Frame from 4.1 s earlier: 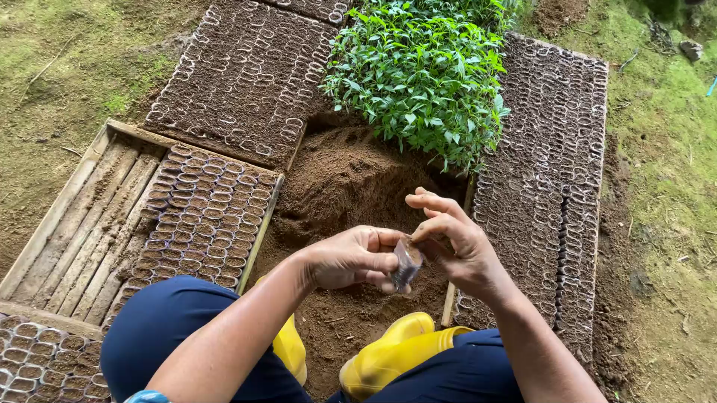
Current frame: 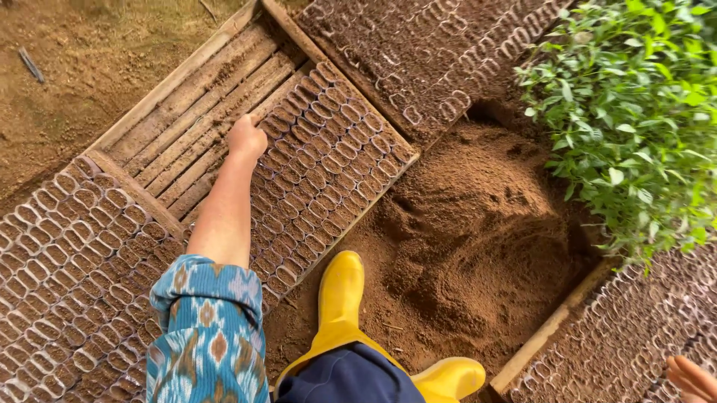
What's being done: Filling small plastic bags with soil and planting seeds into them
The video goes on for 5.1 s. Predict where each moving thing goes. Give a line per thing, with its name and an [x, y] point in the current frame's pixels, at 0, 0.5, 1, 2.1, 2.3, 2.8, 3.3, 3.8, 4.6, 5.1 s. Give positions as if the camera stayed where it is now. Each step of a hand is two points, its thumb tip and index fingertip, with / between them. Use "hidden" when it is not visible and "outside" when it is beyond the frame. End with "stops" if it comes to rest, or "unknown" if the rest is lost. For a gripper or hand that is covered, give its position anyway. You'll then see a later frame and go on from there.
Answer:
small clear plastic bag: hidden hidden hidden outside outside outside [548, 358] [536, 333] [524, 358] [524, 347]
left hand: [254, 142]/[255, 119] [348, 135]/[360, 106] [485, 245]/[540, 219] [470, 332]/[499, 302] [521, 376]/[553, 341] outside/[593, 390] [540, 357]/[545, 342] [531, 330]/[521, 325] [544, 366]/[534, 354] [520, 354]/[513, 346]
right hand: [703, 392]/[685, 357] [616, 376]/[601, 366] outside outside outside outside [567, 373]/[556, 364] [551, 349]/[545, 344] [535, 360]/[525, 358] [573, 370]/[565, 349]

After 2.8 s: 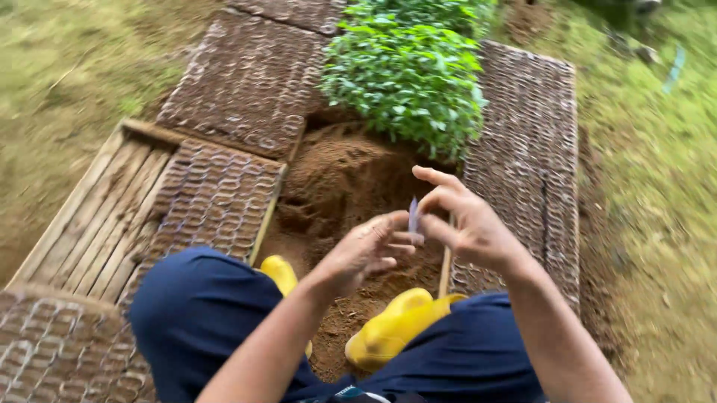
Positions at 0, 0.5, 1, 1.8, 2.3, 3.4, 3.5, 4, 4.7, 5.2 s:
small clear plastic bag: [413, 218] [387, 218] [380, 212] [383, 231] [385, 229] [382, 242] [380, 245] [388, 259] [385, 254] [386, 178]
left hand: [392, 219]/[409, 214] [380, 219]/[390, 216] [375, 212]/[373, 216] [391, 226]/[390, 227] [384, 234]/[380, 234] [381, 244]/[387, 220] [379, 248]/[385, 231] [389, 262]/[379, 264] [379, 241]/[381, 245] [369, 168]/[372, 179]
right hand: [423, 227]/[421, 216] [394, 216]/[392, 218] [391, 214]/[390, 216] [386, 228]/[386, 233] [401, 215]/[392, 206] [394, 247]/[394, 243] [391, 249]/[393, 243] [393, 252]/[389, 251] [408, 247]/[392, 248] [426, 192]/[410, 174]

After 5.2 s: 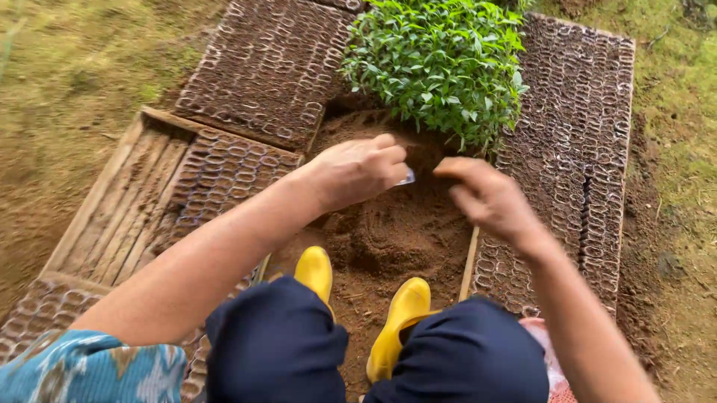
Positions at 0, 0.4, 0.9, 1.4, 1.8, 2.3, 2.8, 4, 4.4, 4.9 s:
small clear plastic bag: [407, 177] [381, 185] [381, 207] [387, 205] [384, 208] [381, 212] [379, 215] [377, 206] stops
left hand: [388, 166]/[390, 177] [367, 182]/[371, 190] [371, 208]/[375, 213] [379, 211]/[381, 216] [375, 218]/[375, 223] [372, 217]/[375, 219] [369, 220]/[371, 224] [366, 207]/[368, 211] [374, 210]/[376, 201] [369, 211]/[377, 195]
right hand: [452, 193]/[434, 173] [365, 224]/[362, 200] [397, 247]/[393, 230] [406, 191]/[400, 195] [384, 167]/[390, 174] [389, 209]/[393, 191] [396, 242]/[394, 230] [379, 227]/[388, 211] [395, 235]/[391, 228] [391, 208]/[380, 190]

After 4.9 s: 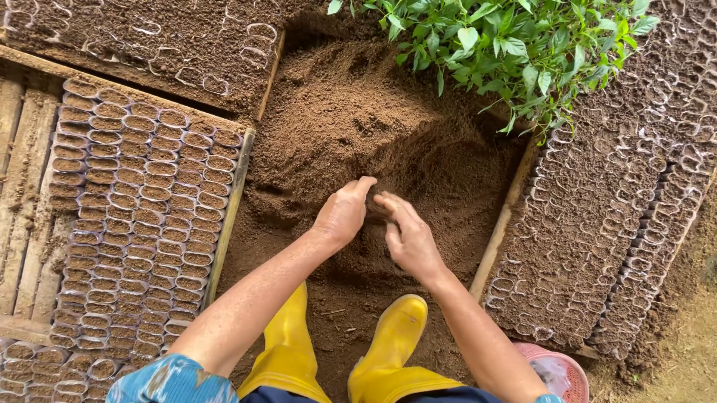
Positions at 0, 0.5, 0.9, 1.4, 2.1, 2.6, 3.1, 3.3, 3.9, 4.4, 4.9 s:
small clear plastic bag: [372, 201] [373, 201] [372, 212] [383, 225] [468, 287] [445, 277] [429, 274] [414, 266] [450, 270] [464, 342] [459, 330]
left hand: [359, 203]/[372, 180] [359, 207]/[372, 183] [376, 227]/[379, 191] [403, 242]/[409, 208] [491, 345]/[505, 286] [471, 325]/[481, 275] [449, 296]/[463, 246] [420, 281]/[436, 252] [442, 322]/[463, 225] [434, 317]/[465, 273] [443, 365]/[471, 286]
right hand: [391, 227]/[376, 196] [378, 218]/[374, 213] [385, 218]/[381, 207] [360, 242]/[370, 208] outside [645, 257]/[583, 300] [517, 320]/[441, 295] [489, 325]/[409, 292] [451, 304]/[456, 272] outside/[484, 395] [586, 393]/outside

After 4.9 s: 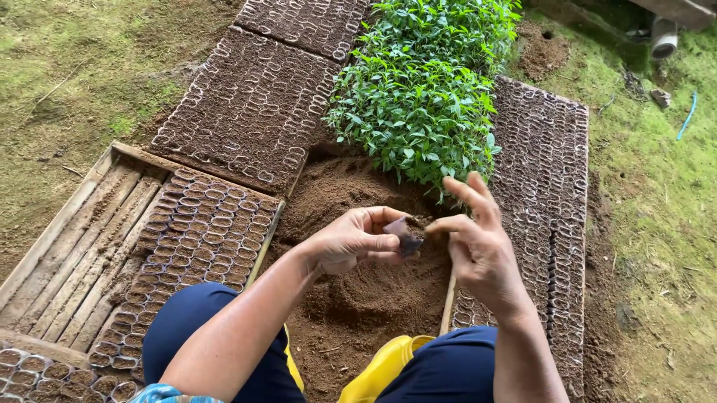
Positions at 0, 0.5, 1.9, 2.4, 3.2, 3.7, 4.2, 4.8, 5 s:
small clear plastic bag: [407, 235] [400, 243] [348, 183] [384, 237] [394, 242] [388, 234] [392, 239] stops
left hand: [400, 242]/[411, 222] [402, 266]/[411, 239] [357, 203]/[352, 172] [395, 257]/[396, 233] [399, 261]/[406, 242] [393, 254]/[402, 238] [404, 261]/[406, 242] [402, 268]/[408, 250] [401, 265]/[406, 252]
right hand: [452, 236]/[424, 226] [437, 251]/[400, 238] [365, 234]/[362, 225] [425, 205]/[418, 206] [430, 218]/[411, 208] [421, 252]/[386, 238] [435, 245]/[395, 215] [442, 249]/[402, 215] [432, 260]/[389, 234]

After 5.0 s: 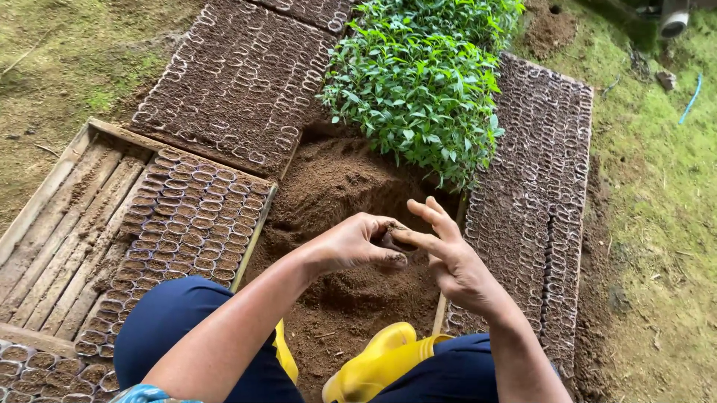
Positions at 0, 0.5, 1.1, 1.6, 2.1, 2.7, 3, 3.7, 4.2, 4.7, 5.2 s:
small clear plastic bag: [398, 240] [389, 234] [392, 237] [393, 245] [388, 221] [403, 259] [400, 243] [391, 242] [370, 206] [355, 203] [388, 235]
left hand: [408, 263]/[412, 249] [407, 251]/[409, 243] [404, 255]/[408, 245] [406, 254]/[407, 255] [402, 231]/[404, 214] [398, 254]/[408, 252] [402, 249]/[402, 241] [405, 242]/[406, 244] [380, 222]/[381, 197] [360, 217]/[363, 190] [395, 256]/[396, 231]
right hand: [439, 258]/[396, 231] [424, 254]/[388, 228] [451, 244]/[417, 206] [431, 269]/[390, 233] [423, 227]/[409, 200] [413, 250]/[415, 243] [430, 245]/[405, 220] [427, 257]/[389, 226] [403, 227]/[392, 209] [354, 238]/[357, 237] [390, 229]/[389, 215]

